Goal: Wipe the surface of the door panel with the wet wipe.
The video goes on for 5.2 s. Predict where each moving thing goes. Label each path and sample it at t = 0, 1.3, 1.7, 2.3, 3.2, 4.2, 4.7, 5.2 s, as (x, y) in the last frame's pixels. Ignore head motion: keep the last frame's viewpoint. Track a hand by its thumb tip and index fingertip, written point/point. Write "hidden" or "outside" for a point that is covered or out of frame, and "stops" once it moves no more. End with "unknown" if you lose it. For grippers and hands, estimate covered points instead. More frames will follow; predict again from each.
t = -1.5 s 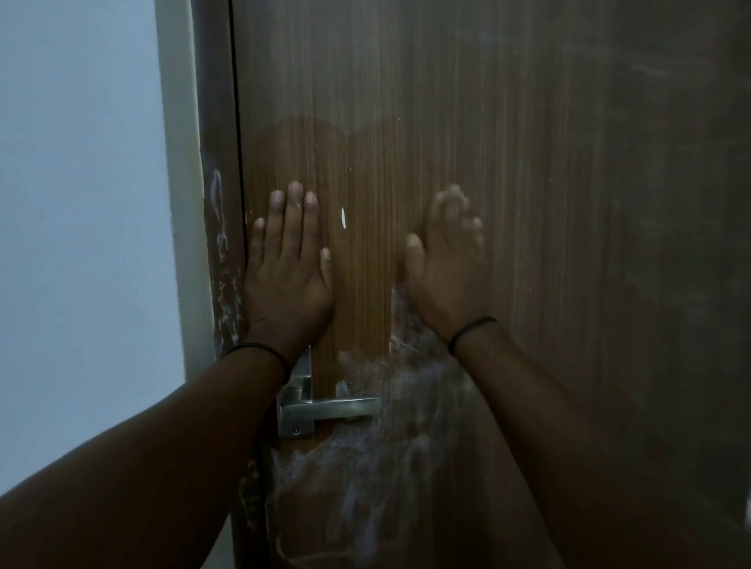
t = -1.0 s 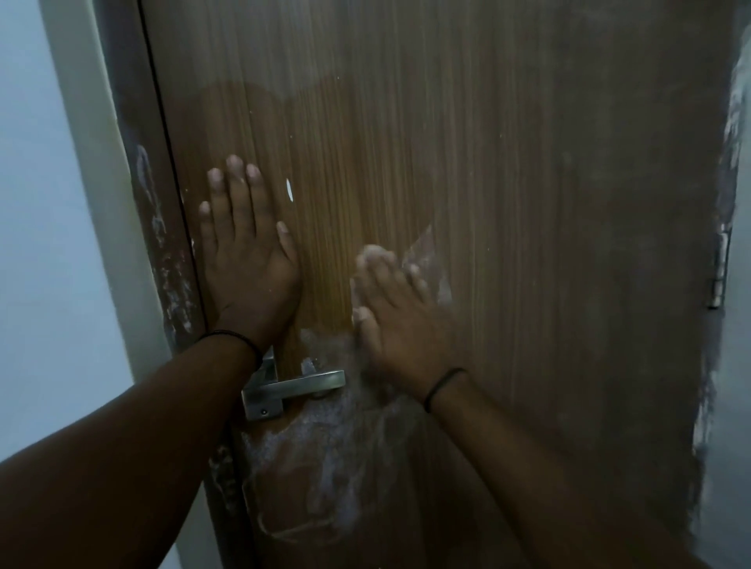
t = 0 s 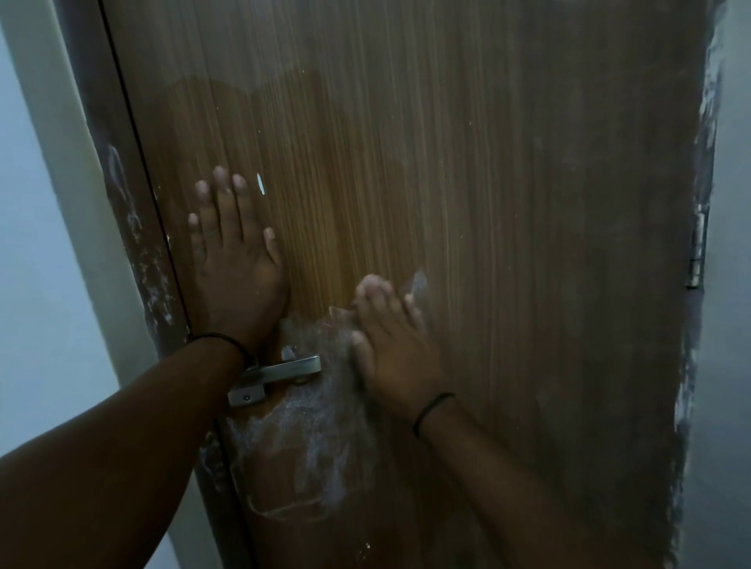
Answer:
small crumpled light green wet wipe: (372, 282) (348, 255) (326, 255) (315, 260) (320, 264) (341, 308) (356, 338) (362, 323)
left hand: (263, 230)/(231, 181) (298, 274)/(287, 233) (316, 257)/(316, 250) (309, 258)/(305, 266) (317, 265)/(310, 270) (328, 318)/(327, 302) (354, 353)/(351, 359) (359, 328)/(356, 325)
right hand: (360, 330)/(369, 286) (347, 258)/(358, 257) (333, 237)/(329, 248) (328, 217)/(328, 167) (333, 215)/(334, 165) (336, 215)/(336, 165) stops

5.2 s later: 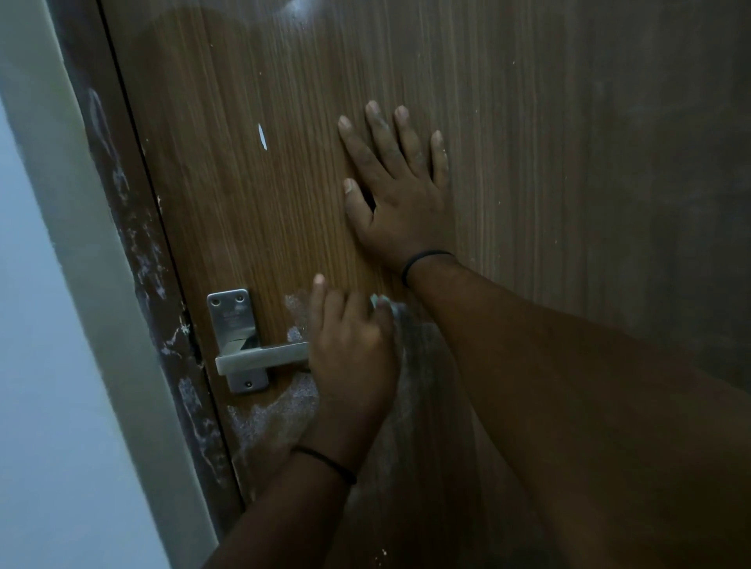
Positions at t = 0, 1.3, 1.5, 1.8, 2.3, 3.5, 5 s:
small crumpled light green wet wipe: (380, 303) (413, 308) (430, 311) (426, 363) (442, 316) (367, 374) (340, 360)
left hand: (376, 308)/(373, 306) (403, 313)/(405, 305) (418, 309)/(418, 313) (423, 377)/(420, 354) (433, 325)/(432, 317) (368, 400)/(365, 370) (331, 378)/(331, 368)
right hand: (355, 180)/(356, 119) (409, 198)/(412, 145) (422, 209)/(423, 158) (422, 209)/(424, 159) (423, 209)/(425, 158) (408, 206)/(418, 149) (358, 168)/(399, 113)

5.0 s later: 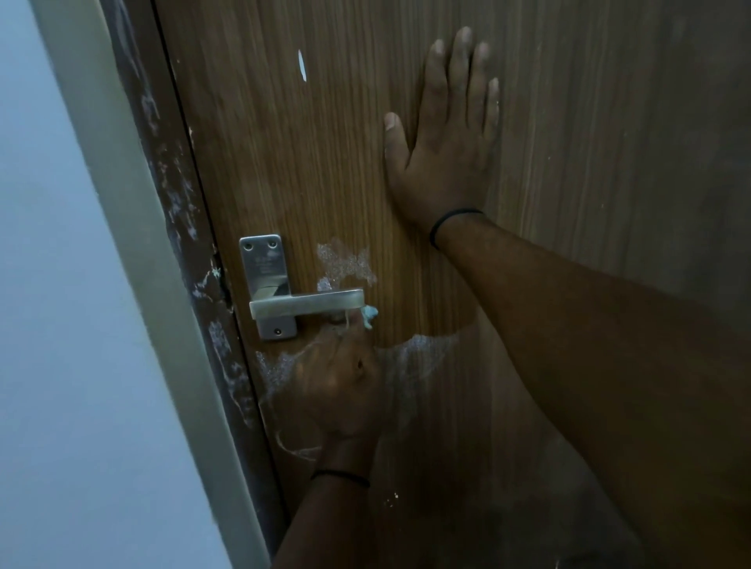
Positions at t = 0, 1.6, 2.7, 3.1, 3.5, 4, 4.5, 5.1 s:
small crumpled light green wet wipe: (367, 314) (352, 322) (322, 248) (318, 244) (380, 275) (416, 311) (448, 345) (417, 336)
left hand: (359, 332)/(357, 323) (346, 327)/(351, 326) (373, 284)/(322, 255) (363, 285)/(319, 252) (412, 321)/(382, 279) unknown

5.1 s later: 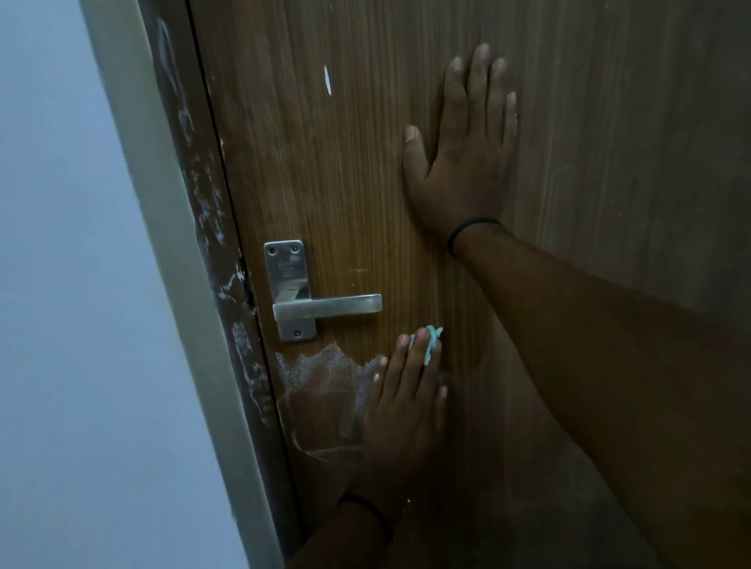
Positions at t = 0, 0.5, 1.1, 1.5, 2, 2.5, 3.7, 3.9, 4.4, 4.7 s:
small crumpled light green wet wipe: (432, 341) (436, 360) (424, 355) (418, 378) (342, 364) (395, 368) (394, 370) (375, 396) (406, 434) (430, 408)
left hand: (438, 388)/(427, 344) (443, 409)/(433, 362) (435, 402)/(420, 355) (427, 427)/(415, 377) (367, 405)/(342, 362) (413, 417)/(396, 368) (400, 416)/(389, 369) (378, 441)/(369, 395) (405, 481)/(401, 434) (429, 447)/(426, 402)
right hand: (421, 124)/(471, 62) (419, 126)/(469, 63) (439, 247)/(464, 190) (441, 257)/(466, 201) (441, 258)/(466, 201) (442, 277)/(466, 227) (454, 284)/(469, 235) (438, 308)/(465, 262) (434, 315)/(462, 272) (433, 314)/(462, 271)

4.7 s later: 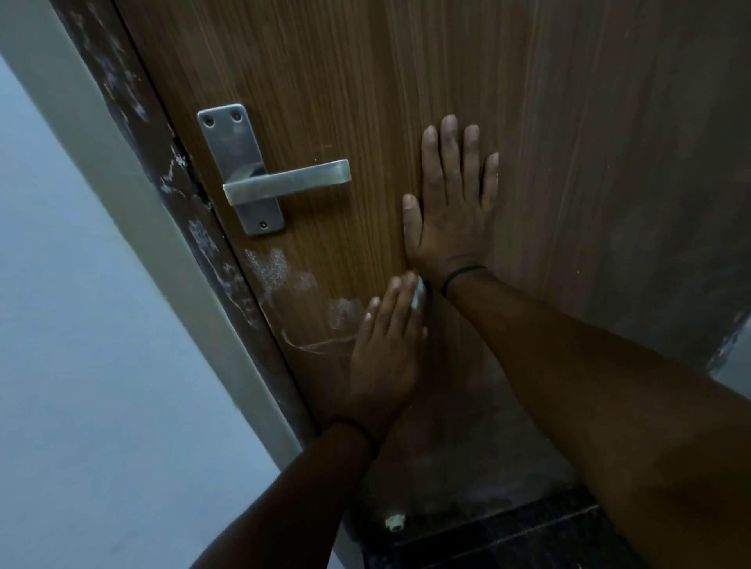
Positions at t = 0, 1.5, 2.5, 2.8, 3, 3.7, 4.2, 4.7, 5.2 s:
small crumpled light green wet wipe: (418, 292) (315, 252) (363, 310) (363, 254) (371, 304) (392, 325) (374, 340) (329, 340) (317, 322)
left hand: (419, 328)/(413, 287) (338, 295)/(312, 252) (367, 349)/(357, 310) (372, 295)/(358, 252) (374, 345)/(366, 305) (384, 359)/(384, 319) (363, 376)/(369, 336) (320, 384)/(317, 341) (351, 353)/(319, 323)
right hand: (412, 190)/(440, 133) (382, 147)/(415, 79) (370, 131)/(406, 60) (372, 163)/(400, 94) (384, 221)/(401, 160) (391, 251)/(405, 198) stops

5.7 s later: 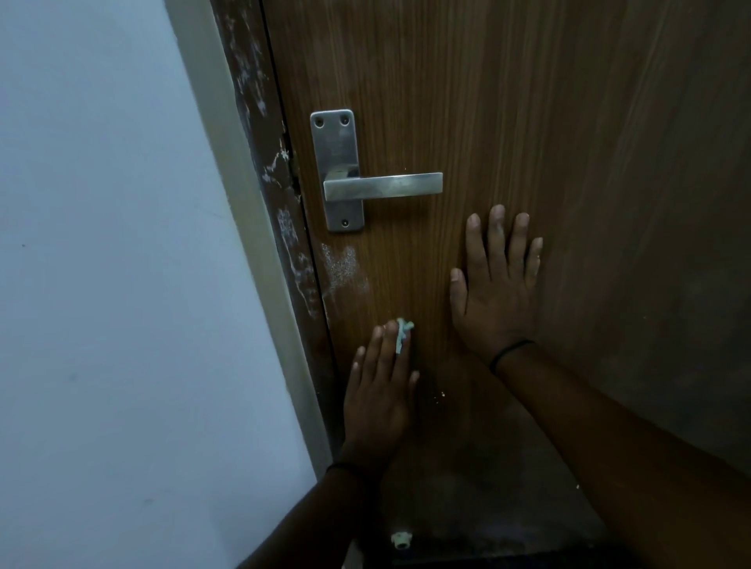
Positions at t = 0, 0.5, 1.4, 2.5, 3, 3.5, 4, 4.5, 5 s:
small crumpled light green wet wipe: (402, 333) (337, 251) (331, 267) (379, 289) (351, 282) (320, 329) (307, 299) (292, 285) (303, 305)
left hand: (411, 372)/(398, 332) (368, 290)/(338, 252) (369, 300)/(333, 267) (377, 337)/(379, 291) (348, 276)/(352, 273) (315, 335)/(326, 319) (332, 368)/(308, 338) (357, 355)/(311, 324) (354, 367)/(300, 327)
right hand: (457, 267)/(480, 217) (431, 183)/(462, 118) (429, 193)/(451, 133) (436, 207)/(450, 148) (385, 306)/(356, 263) (329, 326)/(317, 322) (318, 302)/(314, 294) (308, 292)/(303, 291) (322, 311)/(318, 313)

